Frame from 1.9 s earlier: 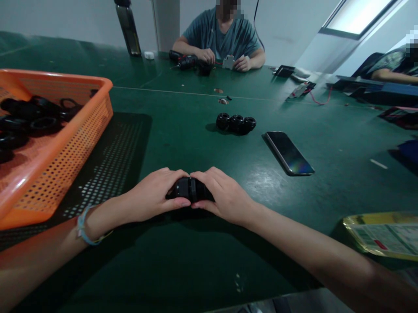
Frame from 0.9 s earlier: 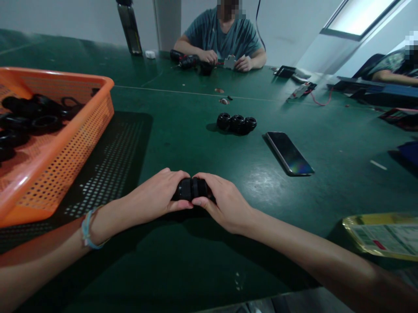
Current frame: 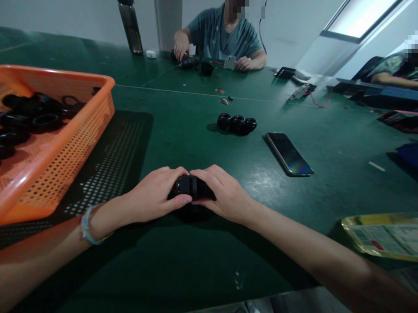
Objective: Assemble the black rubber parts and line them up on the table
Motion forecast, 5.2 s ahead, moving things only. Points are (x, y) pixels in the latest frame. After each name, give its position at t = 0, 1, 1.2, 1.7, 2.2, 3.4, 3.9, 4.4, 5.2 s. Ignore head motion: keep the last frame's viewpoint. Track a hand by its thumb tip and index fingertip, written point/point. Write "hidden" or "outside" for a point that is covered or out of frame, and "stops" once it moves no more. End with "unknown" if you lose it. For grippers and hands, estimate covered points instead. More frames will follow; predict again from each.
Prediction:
black round threaded assembly: (191, 186) (192, 185) (192, 185) (192, 185) (193, 183) (186, 172) (189, 170) (185, 172) (188, 174)
left hand: (194, 194)/(188, 184) (193, 195)/(192, 181) (193, 197)/(189, 180) (192, 200)/(191, 177) (197, 195)/(192, 176) (176, 157)/(182, 175) (182, 159)/(183, 174) (178, 154)/(180, 179) (182, 167)/(184, 172)
right hand: (190, 200)/(187, 179) (192, 194)/(191, 179) (192, 194)/(190, 181) (192, 192)/(190, 181) (201, 175)/(195, 179) (197, 158)/(189, 166) (197, 154)/(191, 166) (197, 155)/(186, 164) (199, 161)/(191, 170)

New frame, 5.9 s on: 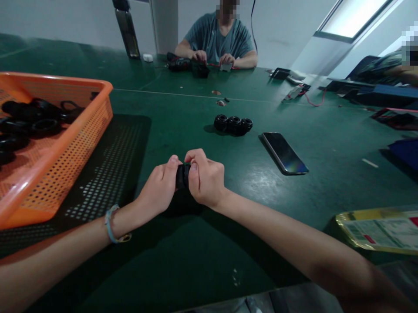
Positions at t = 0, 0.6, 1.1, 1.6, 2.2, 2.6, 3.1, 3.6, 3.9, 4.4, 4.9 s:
left hand: (178, 154)/(185, 176) (173, 161)/(184, 176) (177, 165)/(183, 174) (177, 154)/(182, 183) (173, 160)/(184, 176) (175, 163)/(182, 175) (174, 153)/(183, 174) (173, 159)/(180, 184) (173, 160)/(183, 179) (178, 168)/(182, 179) (178, 154)/(184, 182)
right hand: (193, 163)/(184, 165) (193, 164)/(185, 169) (195, 164)/(187, 171) (192, 166)/(184, 168) (193, 164)/(184, 168) (195, 162)/(187, 169) (193, 163)/(184, 166) (191, 166)/(184, 170) (194, 165)/(186, 170) (196, 165)/(188, 172) (193, 168)/(185, 169)

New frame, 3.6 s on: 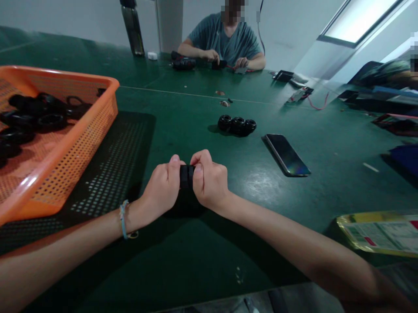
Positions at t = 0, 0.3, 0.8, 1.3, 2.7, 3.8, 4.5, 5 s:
left hand: (179, 157)/(185, 182) (180, 158)/(188, 178) (184, 166)/(187, 177) (185, 152)/(189, 180) (186, 168)/(187, 174) (178, 158)/(190, 171) (182, 165)/(185, 173) (183, 150)/(187, 177)

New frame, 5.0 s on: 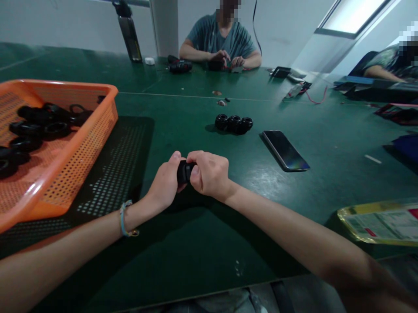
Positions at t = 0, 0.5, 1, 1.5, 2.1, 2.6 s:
black round threaded assembly: (185, 171) (182, 168) (185, 169) (186, 155) (253, 121) (258, 125)
left hand: (180, 150)/(185, 176) (173, 156)/(187, 168) (177, 158)/(184, 166) (180, 149)/(177, 150) (179, 153)/(179, 145) (183, 157)/(183, 149)
right hand: (194, 166)/(185, 165) (194, 158)/(186, 162) (194, 158)/(189, 164) (177, 166)/(181, 149) (243, 124)/(255, 114) (255, 127)/(260, 124)

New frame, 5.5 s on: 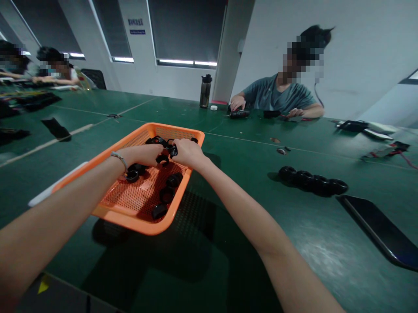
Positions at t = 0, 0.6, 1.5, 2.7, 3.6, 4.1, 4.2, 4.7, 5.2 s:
black round cap nut: (163, 158) (193, 134) (249, 205) (253, 208) (255, 217) (256, 216) (257, 216) stops
black threaded body: (172, 150) (253, 186) (288, 214) (273, 217) (276, 224) (273, 221) stops
left hand: (161, 162)/(164, 162) (197, 139)/(191, 126) (254, 215)/(253, 193) (258, 219)/(259, 206) (262, 229)/(260, 212) (261, 228)/(263, 212) (262, 228)/(264, 212) (264, 229)/(269, 212) (264, 228)/(268, 213)
right hand: (172, 155)/(172, 148) (256, 175)/(254, 187) (295, 203)/(280, 191) (270, 228)/(275, 213) (268, 234)/(270, 214) (279, 230)/(274, 219) (278, 231)/(274, 218) (276, 232)/(271, 219) (273, 232)/(270, 217)

